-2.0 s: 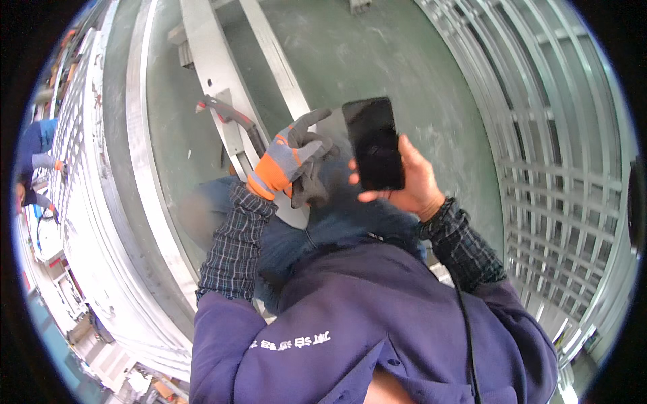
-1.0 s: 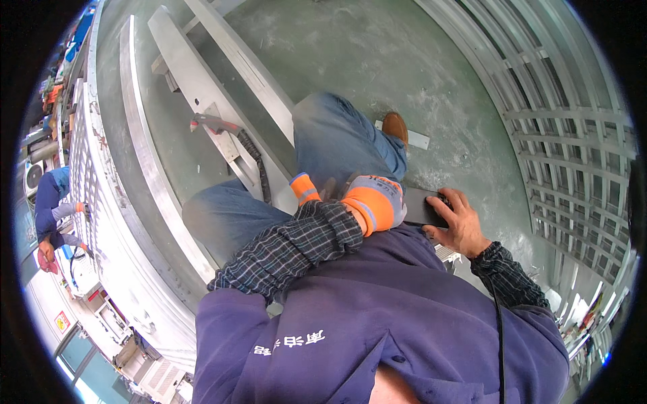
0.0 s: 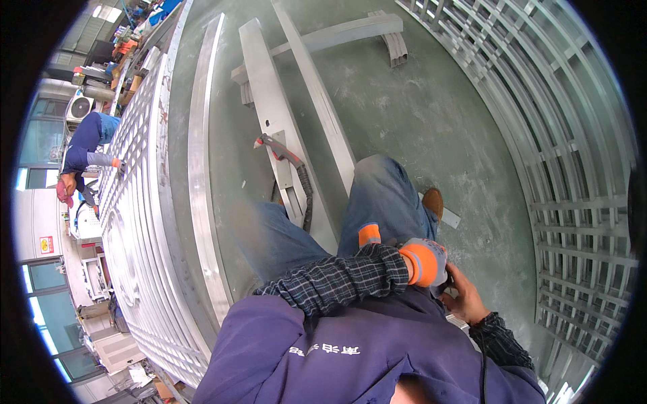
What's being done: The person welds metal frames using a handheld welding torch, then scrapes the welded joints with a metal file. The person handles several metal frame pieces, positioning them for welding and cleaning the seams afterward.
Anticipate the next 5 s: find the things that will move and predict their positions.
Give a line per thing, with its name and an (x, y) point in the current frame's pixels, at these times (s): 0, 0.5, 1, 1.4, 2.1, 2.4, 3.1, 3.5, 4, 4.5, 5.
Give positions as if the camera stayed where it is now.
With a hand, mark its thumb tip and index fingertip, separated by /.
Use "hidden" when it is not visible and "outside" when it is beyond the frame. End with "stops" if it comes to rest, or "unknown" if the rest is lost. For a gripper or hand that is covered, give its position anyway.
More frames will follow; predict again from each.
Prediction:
left hand: (443, 273)/(432, 261) (433, 270)/(425, 256) (328, 151)/(302, 117) (306, 182)/(294, 168) (336, 215)/(332, 204) (317, 227)/(313, 211) (320, 241)/(312, 233) (340, 234)/(334, 229) (341, 248)/(336, 242) (346, 256)/(344, 248) (262, 216)/(260, 228)
right hand: (443, 301)/(445, 263) (425, 252)/(429, 228) (409, 157)/(362, 170) (373, 173)/(366, 165) (323, 203)/(317, 192) (321, 205)/(316, 194) (315, 197)/(312, 205) (313, 192)/(304, 192) (294, 186)/(285, 199) (292, 170)/(278, 183) (256, 172)/(235, 209)

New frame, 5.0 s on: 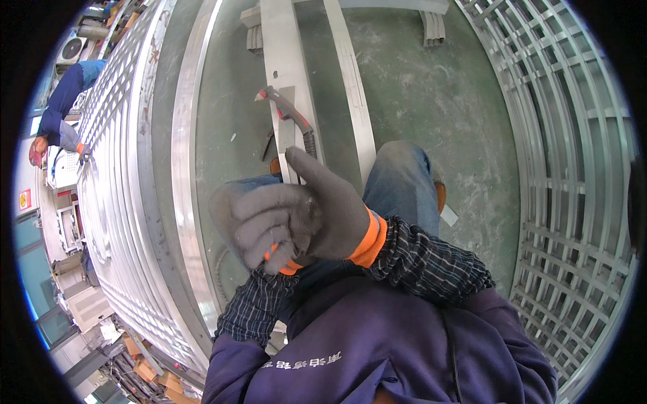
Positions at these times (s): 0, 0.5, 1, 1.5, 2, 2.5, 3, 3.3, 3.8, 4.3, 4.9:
gray and red welding torch: (288, 109) (288, 109) (288, 109) (288, 109) (280, 113) (274, 114) (171, 102) (184, 89) (291, 166) (298, 167) (322, 101)
small rectangular metal plate: (286, 121) (286, 121) (286, 121) (286, 121) (286, 121) (286, 121) (286, 121) (286, 121) (291, 117) (292, 115) (336, 60)
left hand: (263, 192)/(256, 203) (266, 272)/(247, 281) (367, 206)/(367, 196) (294, 116)/(285, 109) (284, 105)/(279, 102) (266, 142)/(276, 143) (185, 136)/(199, 136) (192, 107)/(208, 118) (296, 129)/(287, 130) (296, 139)/(283, 137) (315, 70)/(328, 61)
right hand: (285, 158)/(252, 216) (288, 267)/(247, 283) (266, 253)/(237, 236) (315, 120)/(319, 113) (288, 131)/(301, 126) (268, 155)/(282, 149) (168, 125)/(167, 148) (185, 102)/(176, 121) (314, 190)/(282, 158) (302, 203)/(283, 169) (320, 139)/(309, 114)

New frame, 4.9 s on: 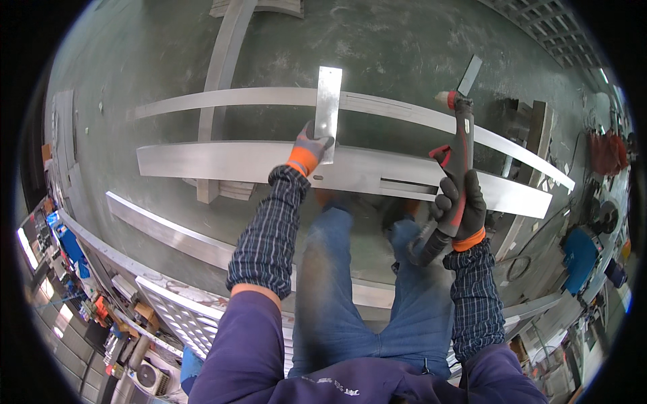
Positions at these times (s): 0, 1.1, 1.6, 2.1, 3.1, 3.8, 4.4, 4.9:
gray and red welding torch: (460, 162) (385, 140) (374, 144) (359, 155) stops
small rectangular metal plate: (328, 113) (331, 108) (332, 106) (343, 107) stops
left hand: (333, 137)/(319, 121) (332, 107)/(324, 111) (335, 102)/(330, 105) (343, 103)/(340, 110) stops
right hand: (472, 173)/(452, 174) (402, 136)/(374, 137) (385, 144)/(366, 144) (375, 149)/(364, 148) (371, 148)/(361, 148) (374, 144)/(361, 146) (371, 145)/(359, 147) (372, 149)/(360, 150)

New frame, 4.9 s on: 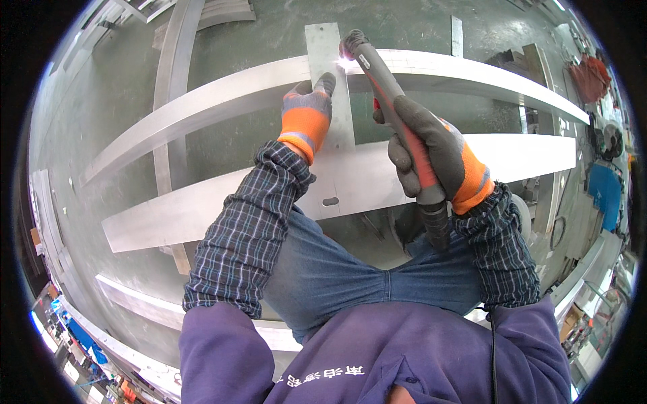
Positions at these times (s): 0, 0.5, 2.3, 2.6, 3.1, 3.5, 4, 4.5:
gray and red welding torch: (397, 111) (397, 114) (525, 121) (559, 139) (578, 151) (533, 87) (487, 90) (471, 114)
small rectangular metal plate: (330, 86) (329, 86) (469, 137) (443, 166) (425, 168) (417, 175) stops
long metal file: hidden hidden hidden (377, 227) (377, 227) (353, 237) (327, 248) (303, 257)
left hand: (329, 76)/(323, 87) (325, 76)/(315, 88) (464, 143)/(450, 131) (427, 177)/(420, 157) (403, 169)/(401, 150) (388, 230)/(377, 218) (363, 219)/(347, 216) (317, 244)/(316, 241)
right hand: (407, 98)/(381, 119) (405, 102)/(381, 124) (540, 124)/(513, 122) (566, 156)/(553, 150) (583, 157)/(568, 151) (553, 97)/(526, 84) (519, 77)/(470, 61) (493, 94)/(450, 131)

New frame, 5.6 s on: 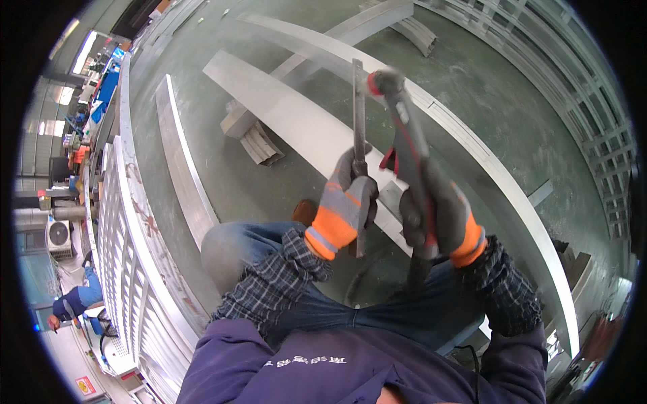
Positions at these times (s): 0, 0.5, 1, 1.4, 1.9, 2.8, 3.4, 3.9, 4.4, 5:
gray and red welding torch: (411, 154) (424, 152) (447, 154) (507, 185) (535, 211) (513, 227) (496, 209) (492, 207) stops
small rectangular metal plate: (394, 200) (394, 200) (394, 200) (394, 200) (421, 223) (469, 169) stops
long metal file: (360, 157) (363, 155) (362, 156) (329, 167) (336, 165) stops
left hand: (365, 178)/(364, 147) (369, 183)/(369, 149) (367, 182)/(365, 154) (335, 175)/(321, 159) (402, 228)/(413, 206) (462, 160)/(452, 160) (470, 158)/(463, 157) (471, 158)/(464, 155) (472, 161)/(463, 156) (467, 158)/(460, 154)
right hand: (430, 167)/(400, 194) (447, 154)/(412, 181) (471, 151)/(432, 165) (525, 196)/(487, 177) (547, 229)/(515, 193) (522, 241)/(492, 225) (510, 207)/(482, 207) (505, 203)/(480, 204) stops

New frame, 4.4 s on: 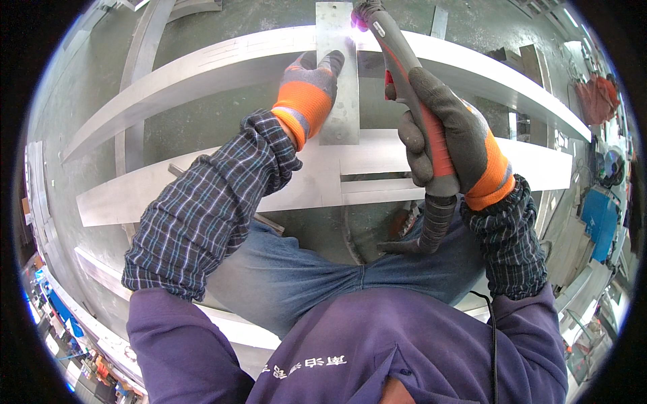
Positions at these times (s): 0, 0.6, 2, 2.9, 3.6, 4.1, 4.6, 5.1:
gray and red welding torch: (414, 91) (416, 94) (429, 100) (557, 19) (498, 7) outside outside (340, 3)
small rectangular metal plate: (338, 73) (338, 72) (341, 72) (299, 55) (301, 45) (301, 37) (293, 38) (289, 49)
left hand: (343, 54)/(330, 58) (335, 55)/(324, 58) (339, 53)/(328, 58) (289, 62)/(301, 67) (289, 70)/(300, 74) (289, 69)/(301, 73) (288, 68)/(302, 74) (290, 77)/(308, 82)
right hand: (422, 72)/(392, 94) (426, 76)/(394, 100) (450, 84)/(411, 103) (587, 61)/(555, 14) (546, 62)/(525, 34) outside/(448, 18) outside/(393, 21) outside/(386, 33)

